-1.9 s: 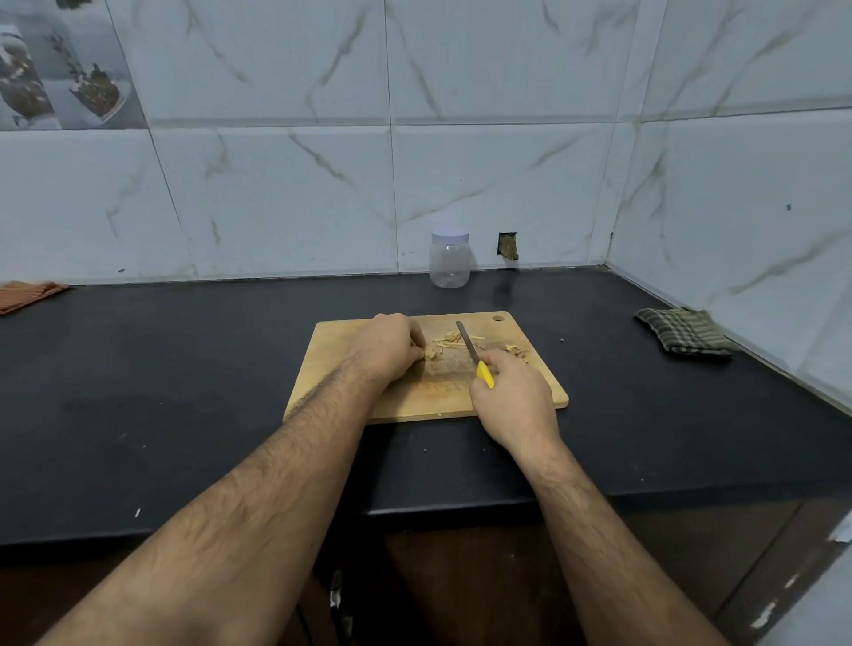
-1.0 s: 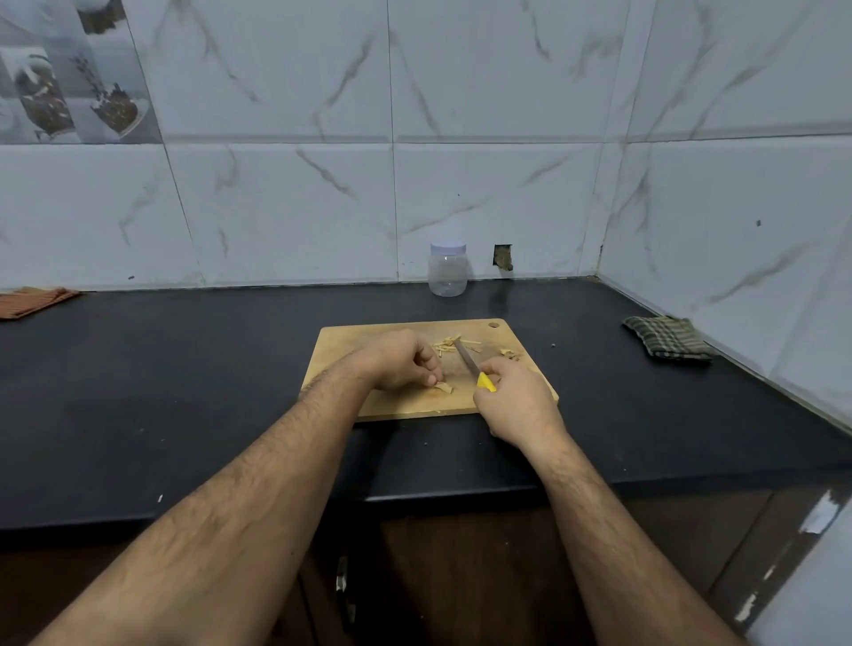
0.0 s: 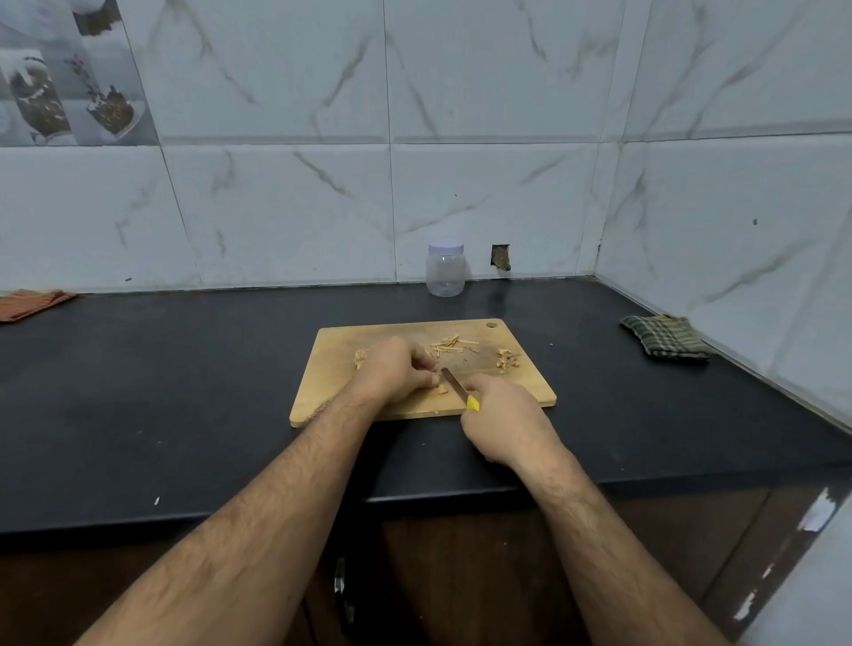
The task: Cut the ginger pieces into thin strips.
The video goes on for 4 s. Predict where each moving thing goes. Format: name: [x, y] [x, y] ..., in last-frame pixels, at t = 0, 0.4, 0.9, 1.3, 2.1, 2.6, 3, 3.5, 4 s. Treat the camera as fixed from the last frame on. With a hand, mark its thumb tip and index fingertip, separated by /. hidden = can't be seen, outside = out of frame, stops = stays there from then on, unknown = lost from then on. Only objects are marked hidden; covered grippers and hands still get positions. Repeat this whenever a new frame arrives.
left hand: [436, 377]/[436, 366] [438, 382]/[442, 376] [440, 387]/[440, 380] [438, 389]/[440, 389] [441, 387]/[435, 373] [437, 386]/[439, 380] [439, 386]/[441, 384] [439, 385]/[437, 377] [437, 384]/[437, 378]
right hand: [476, 411]/[459, 384] [471, 408]/[449, 367] [469, 408]/[450, 371] [467, 403]/[447, 372] [483, 426]/[465, 392] [468, 409]/[451, 372] [469, 412]/[446, 374] [484, 428]/[457, 396] [472, 411]/[453, 374]

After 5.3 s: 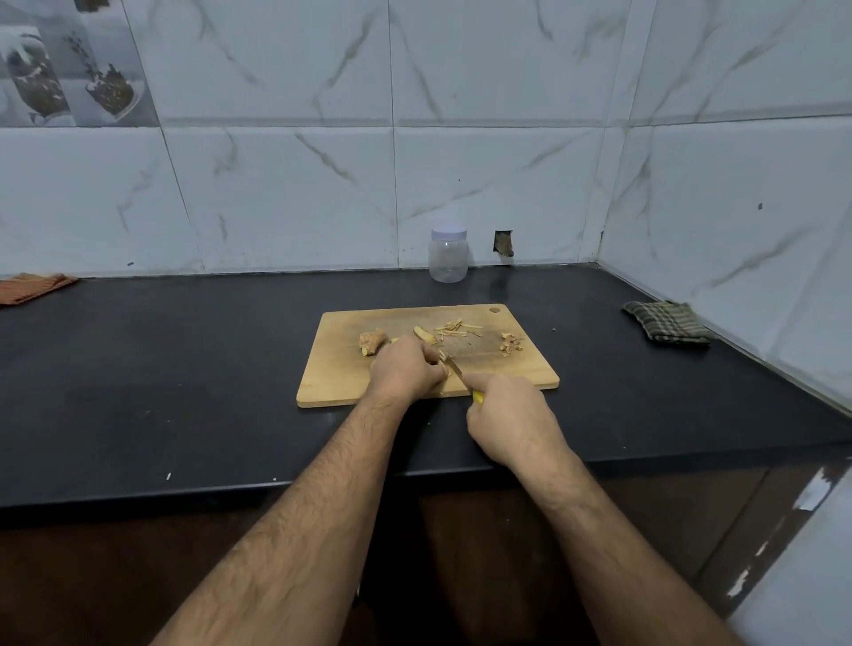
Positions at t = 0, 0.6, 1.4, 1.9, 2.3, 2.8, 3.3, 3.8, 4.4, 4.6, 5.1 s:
right hand: [482, 401]/[461, 372] [473, 393]/[448, 355] [488, 409]/[465, 370] [482, 405]/[464, 368] [482, 403]/[461, 373] [482, 395]/[465, 358] [473, 384]/[455, 351] [474, 387]/[455, 354] [467, 388]/[449, 355] stops

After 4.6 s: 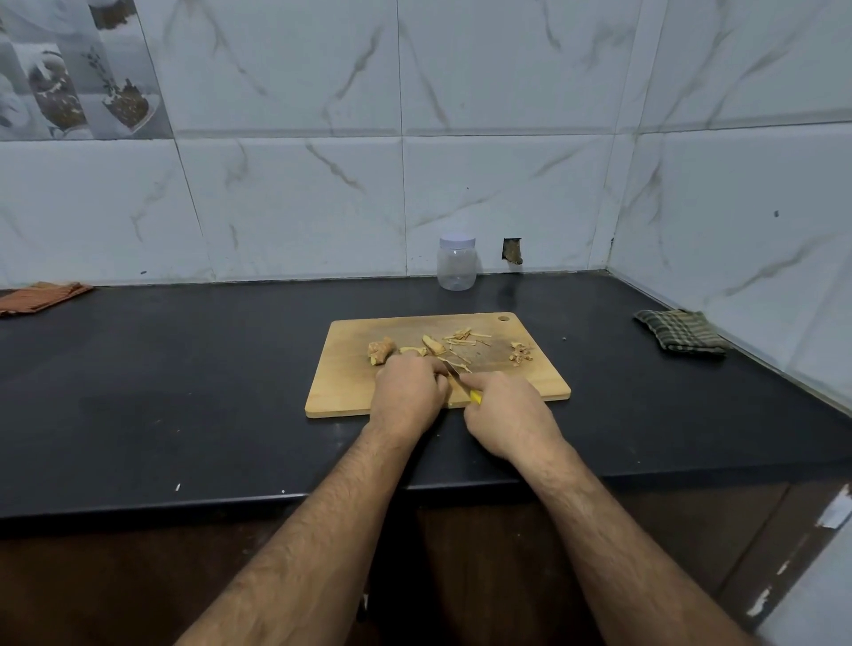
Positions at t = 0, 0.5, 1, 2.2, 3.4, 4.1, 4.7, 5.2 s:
yellow-handled knife: [462, 384] [462, 383] [475, 393] [475, 376] [516, 376] [511, 365] [492, 353] [480, 345]
bunch of thin ginger strips: [458, 365] [458, 365] [458, 365] [449, 361] [471, 364] [471, 346] [459, 345] [456, 342]
left hand: [436, 373]/[447, 374] [438, 366]/[443, 367] [437, 369]/[440, 372] [429, 371]/[437, 375] [483, 375]/[468, 375] [465, 333]/[456, 335] [428, 338]/[435, 330] [430, 335]/[441, 331]
right hand: [477, 401]/[458, 365] [481, 399]/[457, 365] [490, 411]/[470, 374] [484, 383]/[469, 360] [521, 390]/[511, 365] [516, 379]/[508, 358] [508, 370]/[495, 359] [487, 353]/[483, 349]

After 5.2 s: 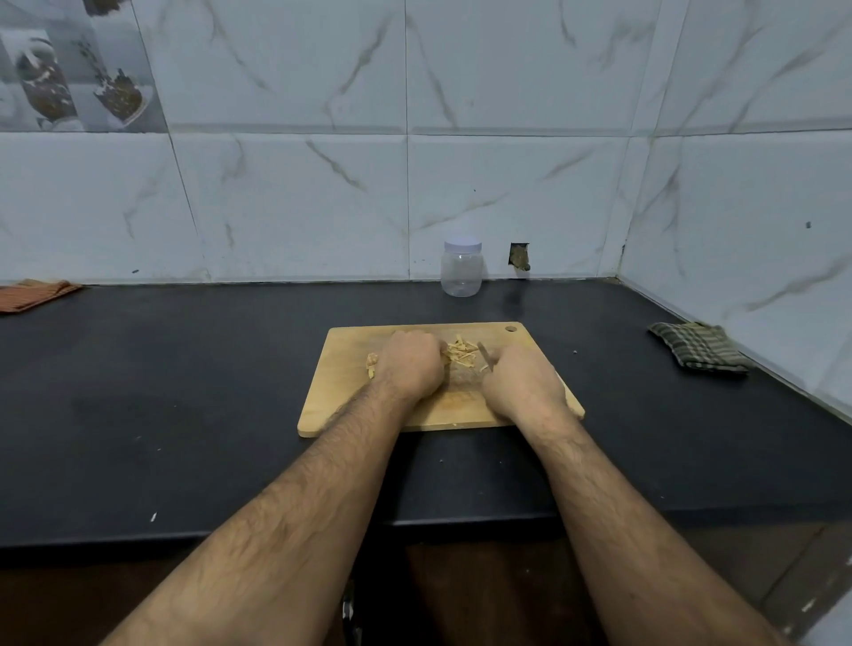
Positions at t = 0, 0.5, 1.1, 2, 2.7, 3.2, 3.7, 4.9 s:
yellow-handled knife: [487, 360] [494, 357] [471, 369] [463, 373] [462, 373] [473, 372] [481, 399] [457, 392]
left hand: [433, 347]/[445, 342] [448, 361]/[439, 348] [433, 378]/[435, 352] [417, 388]/[412, 353] [412, 384]/[413, 365] [425, 360]/[429, 366] [443, 380]/[446, 369] [445, 384]/[433, 393]
right hand: [495, 369]/[490, 364] [503, 372]/[498, 345] [482, 386]/[471, 361] [468, 389]/[465, 364] [466, 388]/[464, 366] [477, 393]/[469, 379] [493, 420]/[479, 378] [480, 413]/[458, 387]

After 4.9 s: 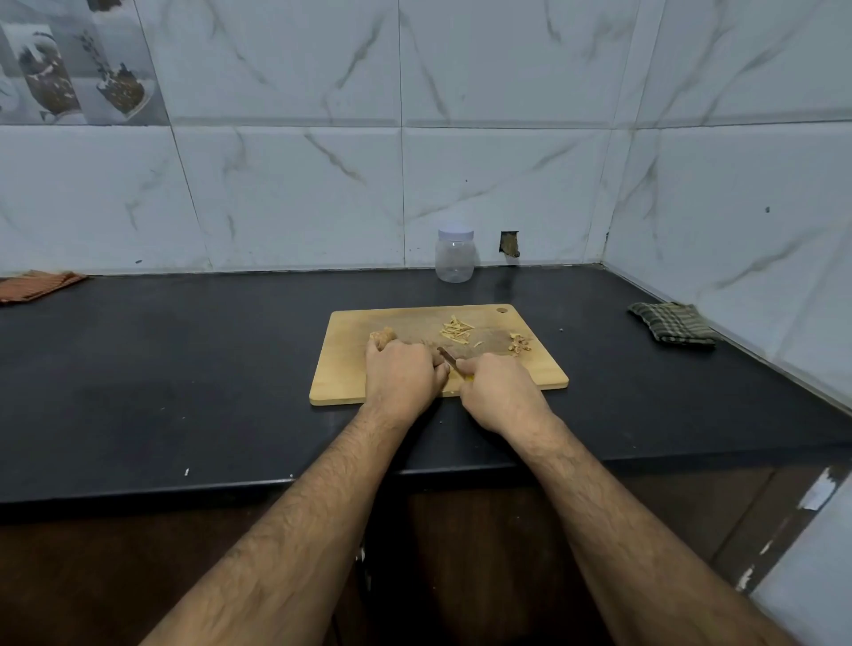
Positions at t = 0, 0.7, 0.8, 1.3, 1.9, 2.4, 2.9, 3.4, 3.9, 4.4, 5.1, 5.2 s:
yellow-handled knife: [454, 364] [476, 385] [473, 380] [456, 367] [451, 367] [469, 382] [454, 368] [465, 366] [463, 362] [453, 369] [460, 378] [462, 379]
right hand: [475, 381]/[455, 360] [493, 403]/[474, 373] [490, 396]/[472, 367] [469, 381]/[451, 353] [472, 386]/[446, 360] [487, 401]/[466, 369] [466, 381]/[448, 357] [482, 381]/[463, 351] [478, 375]/[456, 350] [462, 378]/[446, 362] [473, 393]/[451, 382] [475, 398]/[452, 391]

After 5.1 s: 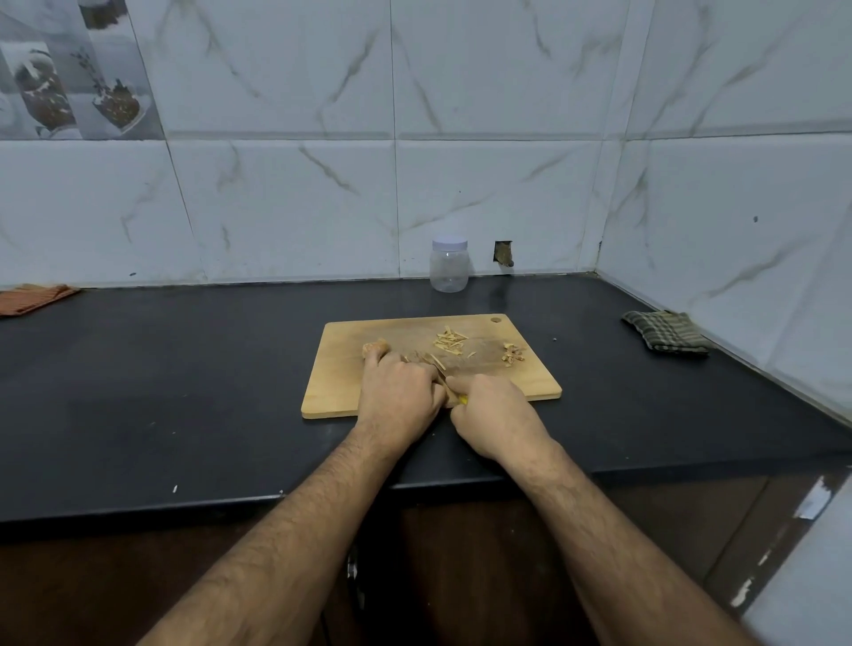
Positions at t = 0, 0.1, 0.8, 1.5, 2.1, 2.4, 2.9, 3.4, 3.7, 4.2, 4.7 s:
right hand: [466, 405]/[444, 393] [468, 410]/[445, 402] [470, 400]/[454, 368] [456, 395]/[437, 374] [476, 410]/[457, 379] [466, 398]/[448, 367] [462, 401]/[441, 381] [474, 419]/[449, 398] [477, 410]/[457, 381] [461, 402]/[446, 369] [459, 403]/[443, 371]

